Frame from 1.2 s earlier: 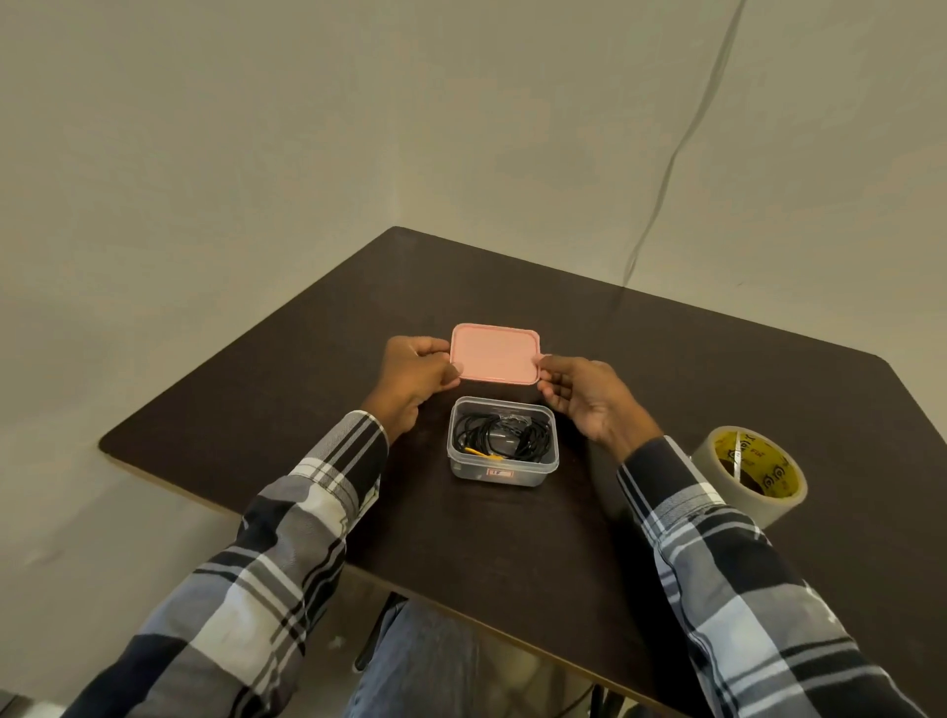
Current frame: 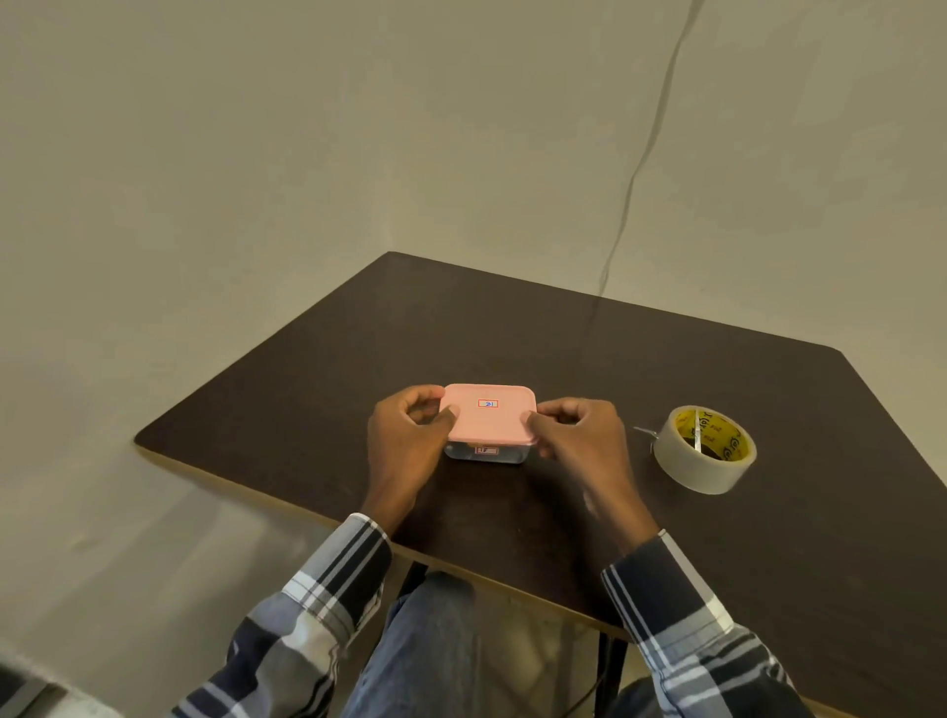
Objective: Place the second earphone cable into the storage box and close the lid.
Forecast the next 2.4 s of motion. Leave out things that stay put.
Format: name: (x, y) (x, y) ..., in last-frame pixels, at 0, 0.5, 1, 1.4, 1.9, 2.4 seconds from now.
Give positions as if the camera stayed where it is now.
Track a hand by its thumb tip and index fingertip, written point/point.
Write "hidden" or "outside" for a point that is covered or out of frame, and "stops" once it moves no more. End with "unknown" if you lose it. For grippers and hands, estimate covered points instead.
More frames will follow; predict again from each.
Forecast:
pink plastic lid: (488, 413) (491, 413) (490, 414) (484, 410) (380, 378) (301, 367)
clear plastic storage box with earphones: (487, 440) (488, 442) (489, 443) (483, 438) (390, 404) (319, 390)
left hand: (451, 406)/(439, 385) (455, 403)/(445, 382) (458, 398)/(457, 394) (442, 383)/(446, 380) (378, 400)/(336, 362) (321, 377)/(260, 357)
right hand: (529, 410)/(531, 410) (528, 410)/(528, 410) (529, 404)/(528, 410) (525, 389)/(523, 399) (411, 393)/(416, 363) (338, 370)/(336, 344)

